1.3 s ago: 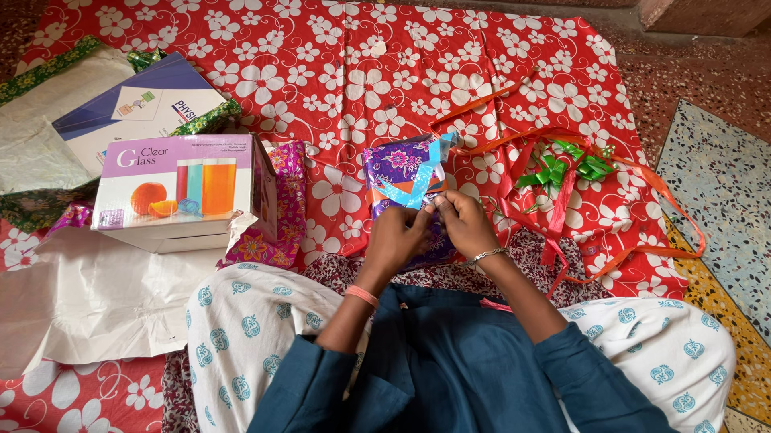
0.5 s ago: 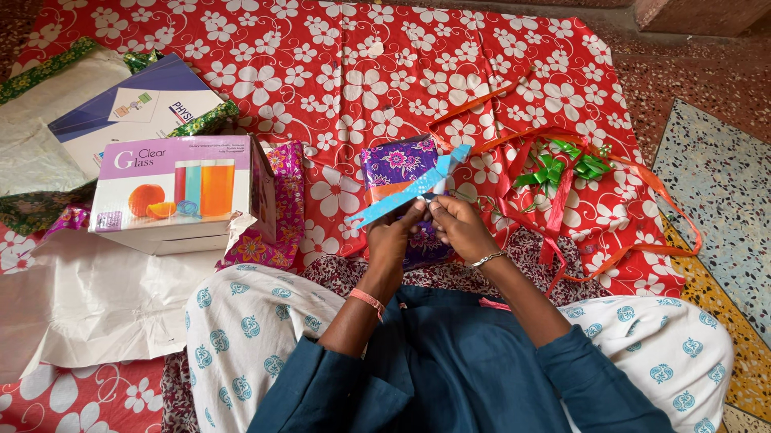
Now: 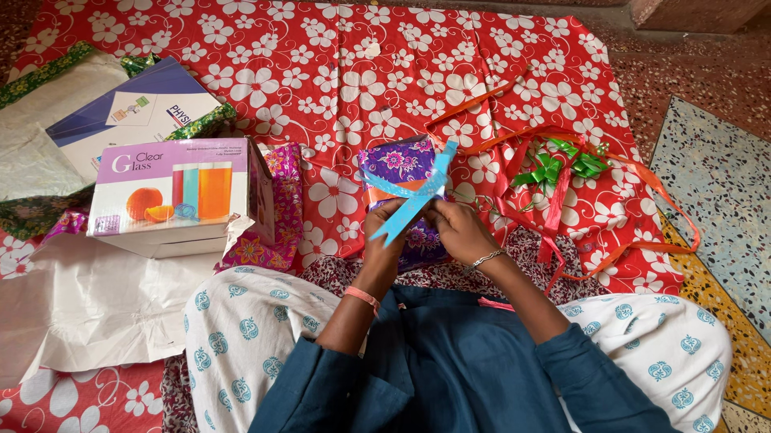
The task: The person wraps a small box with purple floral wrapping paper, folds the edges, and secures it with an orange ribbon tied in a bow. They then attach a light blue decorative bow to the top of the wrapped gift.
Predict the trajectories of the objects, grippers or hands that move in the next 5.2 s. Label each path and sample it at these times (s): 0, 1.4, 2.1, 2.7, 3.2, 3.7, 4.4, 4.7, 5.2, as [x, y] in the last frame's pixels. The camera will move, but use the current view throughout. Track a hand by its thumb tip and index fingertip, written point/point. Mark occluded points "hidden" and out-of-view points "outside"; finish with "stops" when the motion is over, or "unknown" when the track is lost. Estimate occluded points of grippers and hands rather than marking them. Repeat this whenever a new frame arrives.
light blue ribbon bow: [420, 196] [418, 188] [370, 168] [326, 161] [320, 166] [333, 164] [379, 170] [401, 181] [390, 178]
left hand: [422, 205]/[425, 208] [418, 203]/[417, 202] [373, 183]/[377, 179] [345, 181]/[344, 172] [334, 181]/[324, 173] [344, 175]/[342, 174] [383, 181]/[386, 171] [406, 191]/[408, 190] [394, 187]/[397, 181]
right hand: [431, 214]/[427, 214] [425, 214]/[427, 220] [438, 220]/[436, 223] [480, 207]/[478, 211] [500, 211]/[497, 218] [502, 211]/[498, 217] [451, 189]/[458, 165] [424, 209]/[422, 192] [443, 215]/[428, 212]

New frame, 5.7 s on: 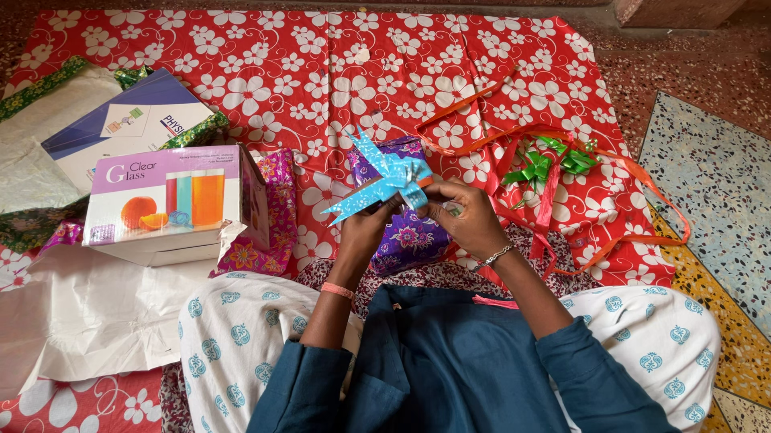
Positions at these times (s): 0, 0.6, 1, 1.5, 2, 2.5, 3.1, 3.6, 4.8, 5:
light blue ribbon bow: [398, 177] [437, 164] [444, 153] [449, 185] [417, 206] [398, 186] [388, 187] [396, 192] stops
left hand: [401, 197]/[399, 191] [369, 172]/[355, 178] [313, 151]/[301, 169] [355, 169]/[326, 159] [433, 217]/[416, 185] [398, 196]/[388, 194] [387, 191]/[378, 186] [392, 200]/[385, 194] [395, 199]/[391, 194] [397, 200]/[393, 193]
right hand: [427, 206]/[418, 191] [470, 169]/[467, 173] [487, 158]/[481, 164] [473, 168]/[466, 176] [437, 189]/[430, 200] [442, 184]/[437, 197] [436, 201]/[439, 199] [436, 190]/[431, 193] [596, 230]/[602, 224] [574, 234]/[585, 227]

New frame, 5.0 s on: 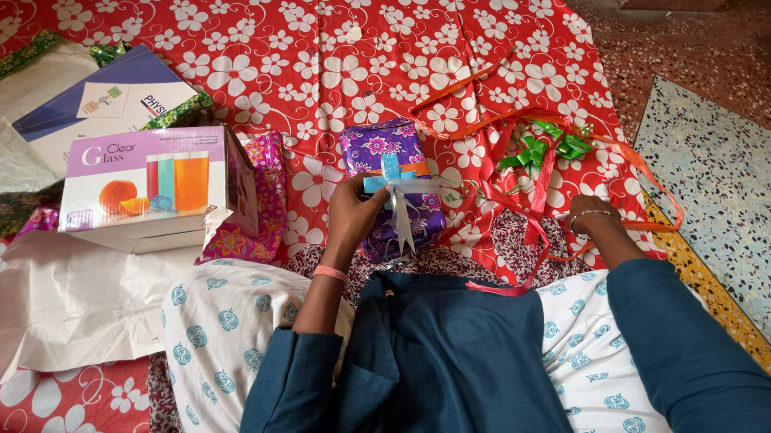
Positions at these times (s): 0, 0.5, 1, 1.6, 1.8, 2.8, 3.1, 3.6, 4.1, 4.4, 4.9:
left hand: [389, 188]/[384, 181] [389, 189]/[385, 183] [390, 188]/[384, 180] [387, 189]/[383, 181] [386, 192]/[380, 186] [403, 186]/[400, 181] [397, 190]/[405, 182] [418, 198]/[415, 190] [409, 192]/[405, 189] [401, 197]/[410, 191] [375, 177]/[384, 171]
right hand: [567, 220]/[578, 213] [582, 213]/[583, 199] [592, 218]/[607, 206] [584, 213]/[604, 209] [574, 181]/[588, 186] [418, 197]/[420, 197] [424, 191]/[416, 193] [434, 187]/[420, 195] [426, 190]/[412, 197] [414, 205]/[404, 204] [422, 214]/[423, 213]

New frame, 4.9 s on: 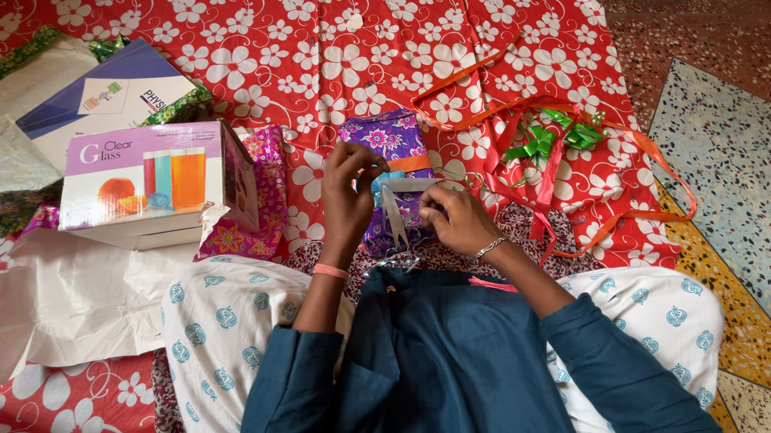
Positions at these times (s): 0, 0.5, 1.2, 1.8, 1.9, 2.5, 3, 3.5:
left hand: [375, 174]/[384, 168] [412, 193]/[407, 183] [411, 190]/[408, 185] [414, 194]/[409, 192] [415, 194]/[408, 191] [414, 194]/[411, 188] [406, 187]/[404, 182] [414, 192]/[412, 187]
right hand: [423, 211]/[424, 210] [426, 192]/[432, 189] [424, 193]/[430, 193] stops

